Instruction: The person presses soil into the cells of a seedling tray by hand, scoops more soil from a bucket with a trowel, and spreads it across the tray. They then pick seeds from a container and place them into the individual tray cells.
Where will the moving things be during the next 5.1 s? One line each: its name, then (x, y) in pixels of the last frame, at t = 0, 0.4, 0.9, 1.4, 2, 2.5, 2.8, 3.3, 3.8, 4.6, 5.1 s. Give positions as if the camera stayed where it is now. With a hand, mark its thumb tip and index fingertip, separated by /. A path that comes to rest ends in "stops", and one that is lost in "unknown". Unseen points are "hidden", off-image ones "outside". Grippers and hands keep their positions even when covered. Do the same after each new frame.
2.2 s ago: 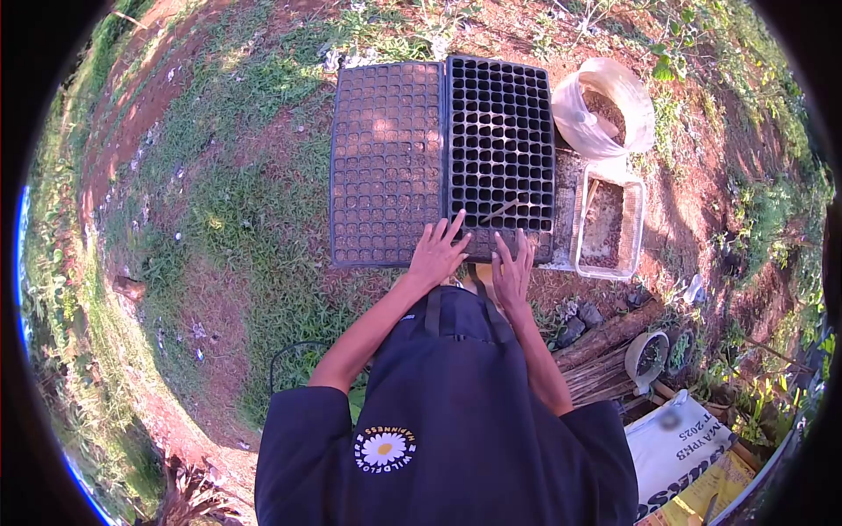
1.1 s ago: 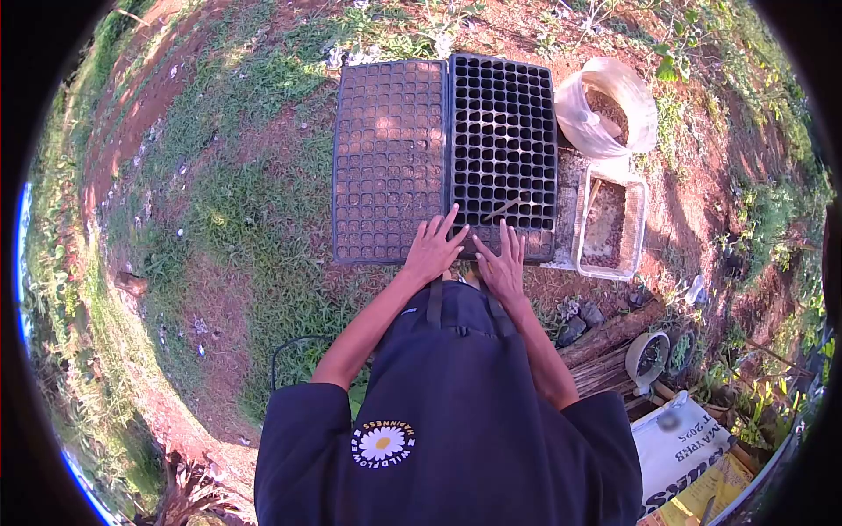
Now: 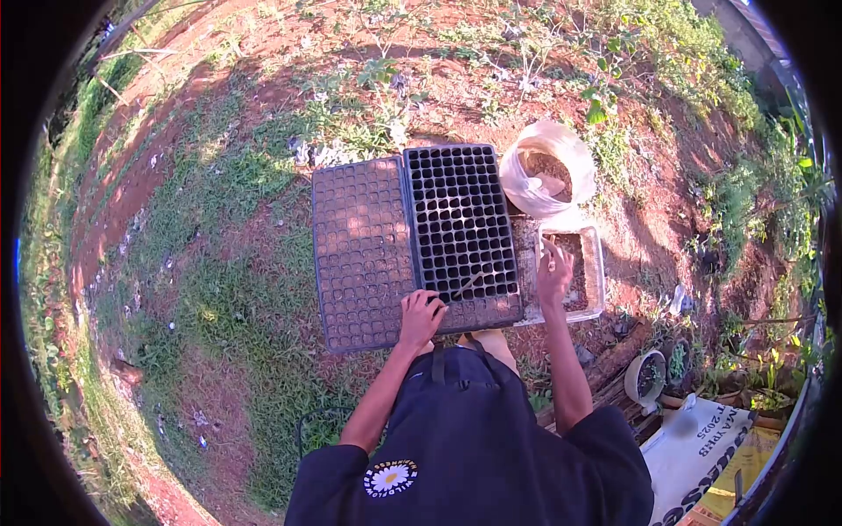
metal garden trowel with dark handle: (551, 185) (551, 185) (564, 179) (581, 159) (577, 161) (571, 158) (570, 169) (567, 159) (564, 174) (566, 168) (584, 161)
left hand: (446, 310)/(441, 307) (462, 277)/(457, 274) (484, 238)/(481, 237) (522, 151)/(504, 144) (515, 151)/(507, 145) (515, 151)/(509, 146) (514, 151)/(508, 148) (513, 155)/(508, 147) (513, 155)/(506, 147) (533, 164)/(531, 155) (519, 179)/(509, 167)
right hand: (544, 253)/(544, 242) (535, 182)/(533, 173) (533, 177)/(533, 191) (577, 183)/(570, 169) (585, 170)/(579, 161) (577, 163)/(573, 158) (578, 172)/(570, 166) (576, 167)/(567, 158) (569, 179)/(560, 170) (573, 178)/(569, 163) (593, 173)/(592, 159)

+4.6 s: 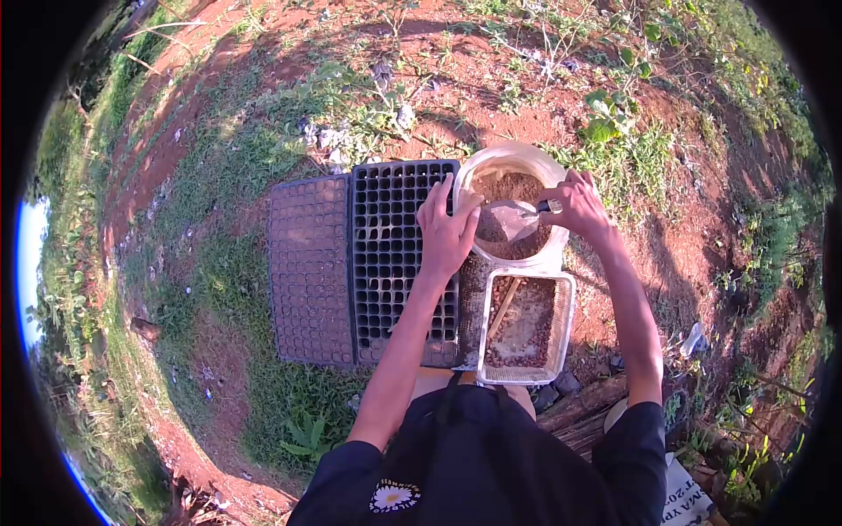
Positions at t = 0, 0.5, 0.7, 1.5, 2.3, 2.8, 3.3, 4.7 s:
metal garden trowel with dark handle: (518, 218) (532, 215) (524, 220) (381, 336) (384, 362) (383, 362) (381, 362) (500, 253)
left hand: (469, 209)/(471, 195) (441, 232)/(434, 214) (378, 273)/(370, 260) (327, 342)/(326, 329) (357, 355)/(361, 343) (357, 356)/(361, 345) (357, 354)/(359, 342) (350, 338)/(350, 332)
right hand: (543, 220)/(543, 199) (564, 224)/(568, 202) (565, 227)/(567, 210) (411, 340)/(411, 323) (402, 370)/(405, 355) (403, 371)/(403, 356) (401, 371)/(402, 357) (526, 263)/(536, 248)

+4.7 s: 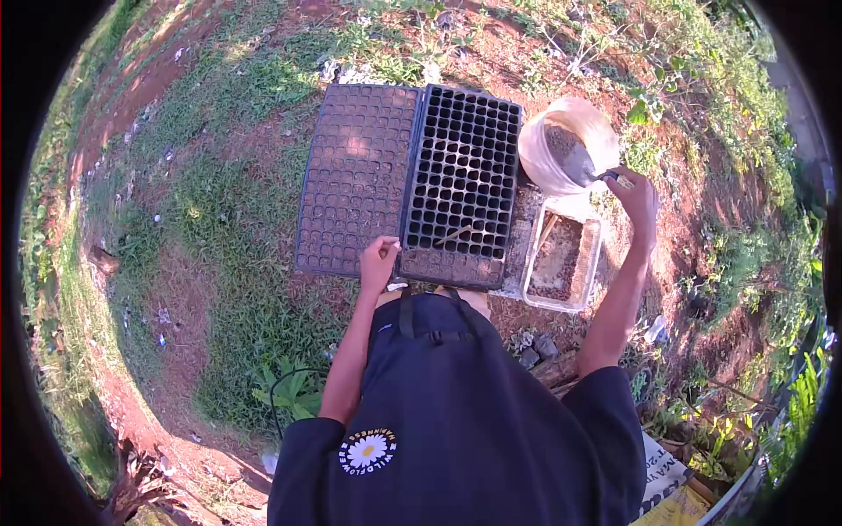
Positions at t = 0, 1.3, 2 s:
metal garden trowel with dark handle: (584, 170) (583, 174) (471, 245)
right hand: (607, 179)/(611, 171) (603, 188)/(611, 182) (503, 259)/(513, 243)

